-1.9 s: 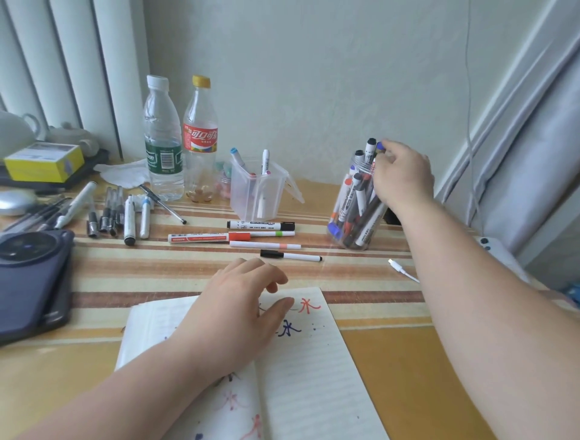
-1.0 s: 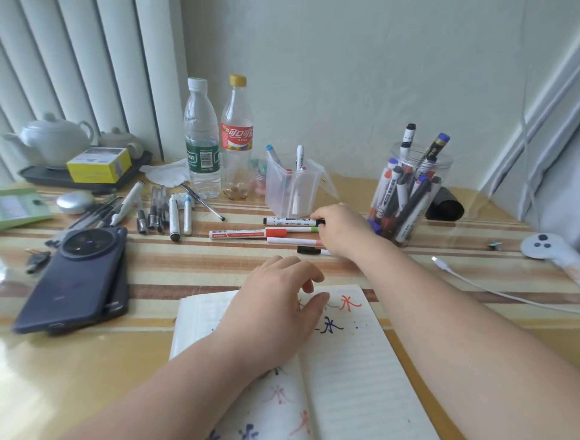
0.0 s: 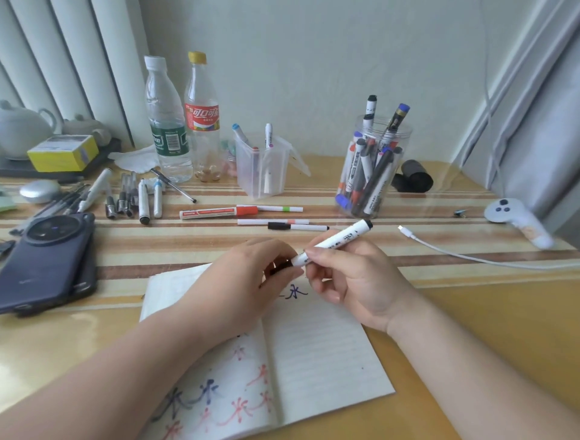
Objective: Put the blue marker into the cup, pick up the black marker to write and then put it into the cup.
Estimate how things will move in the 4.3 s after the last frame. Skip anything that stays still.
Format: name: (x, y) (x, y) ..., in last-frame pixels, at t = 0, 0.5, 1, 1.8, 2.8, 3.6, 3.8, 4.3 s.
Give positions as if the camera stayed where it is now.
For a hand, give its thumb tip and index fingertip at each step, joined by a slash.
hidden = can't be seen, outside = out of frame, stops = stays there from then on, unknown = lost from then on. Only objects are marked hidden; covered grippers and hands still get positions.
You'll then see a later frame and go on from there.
thick white marker with black cap: (323, 247) (340, 250) (374, 234) (355, 252) (355, 256) (357, 253) (359, 253) (354, 252)
left hand: (299, 267)/(297, 265) (307, 266)/(299, 277) (297, 252)/(300, 252) (268, 231)/(287, 237) (275, 238)/(288, 239) (261, 265)/(285, 246) (261, 266)/(283, 250) (282, 273)/(290, 252)
right hand: (307, 256)/(305, 260) (312, 253)/(322, 263) (349, 238)/(349, 246) (329, 270)/(335, 275) (328, 277)/(333, 280) (333, 275)/(339, 280) (341, 275)/(348, 279) (323, 262)/(317, 256)

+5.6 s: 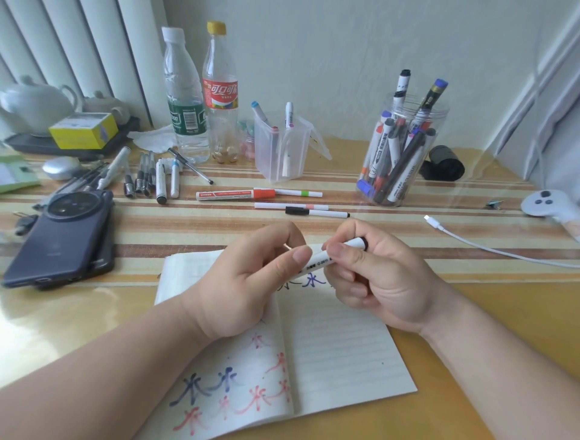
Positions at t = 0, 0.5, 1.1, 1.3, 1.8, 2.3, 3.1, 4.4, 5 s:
thick white marker with black cap: (319, 259) (325, 234) (422, 82) (444, 52) hidden hidden hidden hidden hidden
thin white marker with black cap: (317, 212) (317, 212) (317, 212) (317, 212) (317, 212) (308, 211) (324, 215) (337, 200) (340, 235)
left hand: (306, 242)/(294, 267) (323, 253)/(314, 242) (307, 247)/(313, 208) (309, 247)/(312, 222) (308, 250)/(312, 235) (299, 246)/(305, 238) (302, 234)/(295, 204) (311, 231)/(298, 258) (280, 246)/(275, 268)
right hand: (329, 249)/(339, 251) (337, 219)/(337, 216) (438, 62)/(467, 26) (467, 33)/(474, 9) (404, 98)/(402, 116) (315, 205)/(303, 199) (328, 225)/(331, 219) (328, 186)/(318, 210) (322, 247)/(319, 249)

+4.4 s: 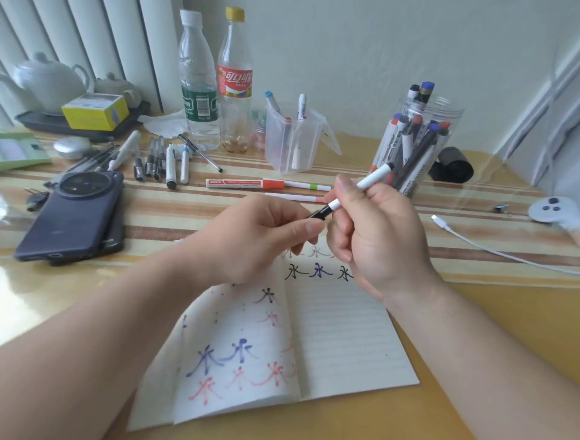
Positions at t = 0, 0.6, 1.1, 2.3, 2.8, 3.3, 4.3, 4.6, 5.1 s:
thin white marker with black cap: (352, 192) (349, 228) (326, 266) (326, 272) (324, 278) (331, 270) (363, 241) (362, 240) (354, 241)
left hand: (324, 222)/(309, 247) (291, 235)/(284, 257) (296, 242)/(287, 258) (298, 246)/(289, 261) (298, 247)/(289, 262) (298, 250)/(291, 262) (301, 253)/(292, 265) (303, 254)/(292, 265) (308, 255)/(292, 267)
right hand: (343, 178)/(332, 201) (332, 239)/(329, 240) (312, 273)/(315, 274) (313, 279)/(314, 287) (313, 284)/(314, 291) (320, 275)/(322, 282) (349, 246)/(353, 250) (346, 244)/(350, 248) (343, 244)/(344, 246)

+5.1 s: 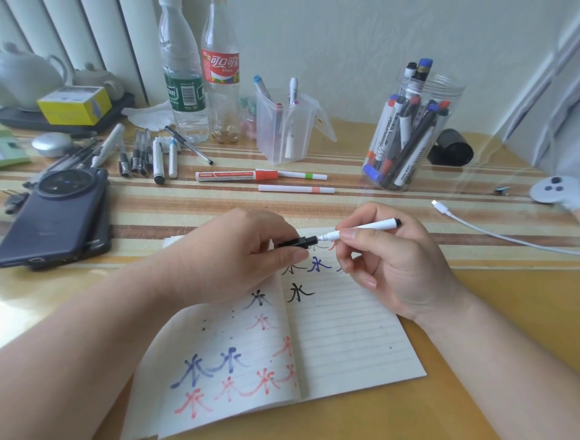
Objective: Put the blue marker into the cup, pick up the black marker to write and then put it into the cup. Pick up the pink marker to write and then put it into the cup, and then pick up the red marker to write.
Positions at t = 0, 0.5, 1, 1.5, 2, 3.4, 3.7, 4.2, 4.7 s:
thin white marker with black cap: (353, 231) (344, 235) (339, 209) (358, 185) (413, 102) hidden hidden hidden hidden
slim white marker with pink band: (296, 189) (296, 189) (296, 189) (296, 189) (296, 189) (305, 185) (344, 201) (347, 220) (354, 216)
left hand: (305, 248)/(288, 261) (310, 246)/(280, 260) (317, 233)/(294, 249) (318, 239)/(291, 257) (313, 241)/(293, 255) (312, 234)/(293, 246) (326, 238)/(311, 221) (319, 228)/(311, 245) (336, 226)/(339, 234)
right hand: (342, 235)/(342, 237) (337, 235)/(335, 240) (325, 214)/(319, 218) (354, 183)/(339, 190) (434, 82)/(443, 81) (311, 193)/(305, 190) (330, 204)/(337, 211) (320, 220)/(322, 230) (338, 212)/(339, 226)

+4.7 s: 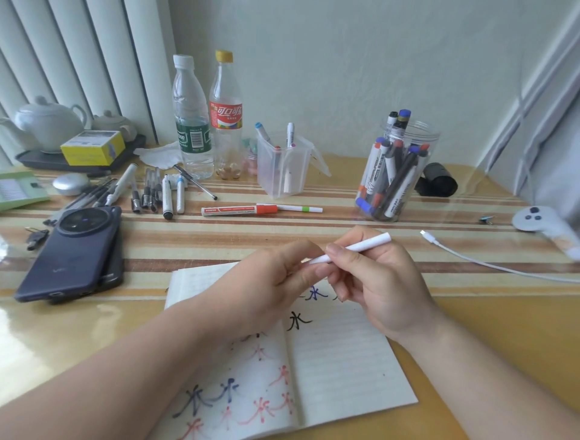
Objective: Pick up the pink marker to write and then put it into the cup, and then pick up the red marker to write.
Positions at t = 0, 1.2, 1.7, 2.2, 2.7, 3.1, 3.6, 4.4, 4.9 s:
slim white marker with pink band: (344, 251) (362, 285) (360, 286) (356, 293) (362, 285) (368, 280) (381, 270) (359, 271) (354, 265)
left hand: (329, 260)/(332, 267) (281, 280)/(316, 286) (284, 283)/(324, 282) (286, 284)/(325, 281) (289, 288)/(322, 273) (295, 287)/(323, 273) (319, 293)/(328, 240) (321, 280)/(314, 284) (318, 276)/(289, 297)
right hand: (331, 247)/(332, 259) (333, 300)/(337, 304) (331, 303)/(335, 306) (327, 311)/(331, 315) (335, 302)/(340, 307) (346, 301)/(351, 307) (359, 273)/(350, 275) (341, 271)/(338, 276) (336, 267)/(331, 275)

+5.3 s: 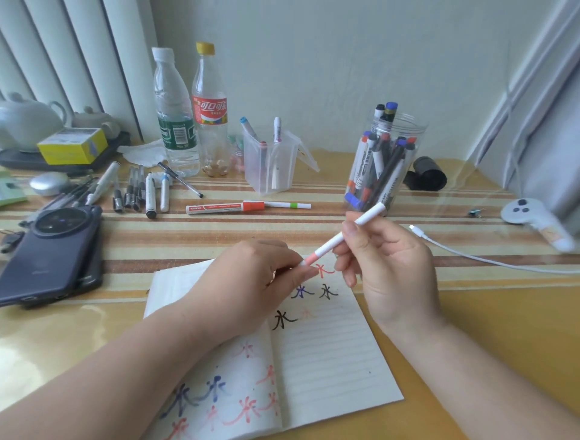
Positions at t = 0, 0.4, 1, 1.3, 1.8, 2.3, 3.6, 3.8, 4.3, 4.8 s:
slim white marker with pink band: (337, 239) (329, 229) (413, 93) hidden hidden hidden hidden hidden hidden hidden
red marker: (226, 208) (226, 208) (226, 208) (226, 208) (226, 208) (240, 214) (337, 254) (343, 253) (339, 258) (389, 248)
left hand: (312, 264)/(293, 283) (306, 268)/(285, 277) (297, 262)/(296, 214) (298, 261)/(298, 228) (297, 260)/(298, 240) (289, 256)/(288, 233) (321, 271)/(311, 276) (332, 271)/(310, 281) (335, 277)/(320, 279) (270, 278)/(303, 252)
right hand: (348, 226)/(338, 227) (339, 218)/(365, 176) (433, 59)/(433, 49) (406, 107)/(399, 136) (274, 205)/(261, 196) (262, 220)/(256, 215) (308, 257)/(328, 273) (320, 246)/(343, 275) (326, 239)/(337, 275) (353, 263)/(360, 262)

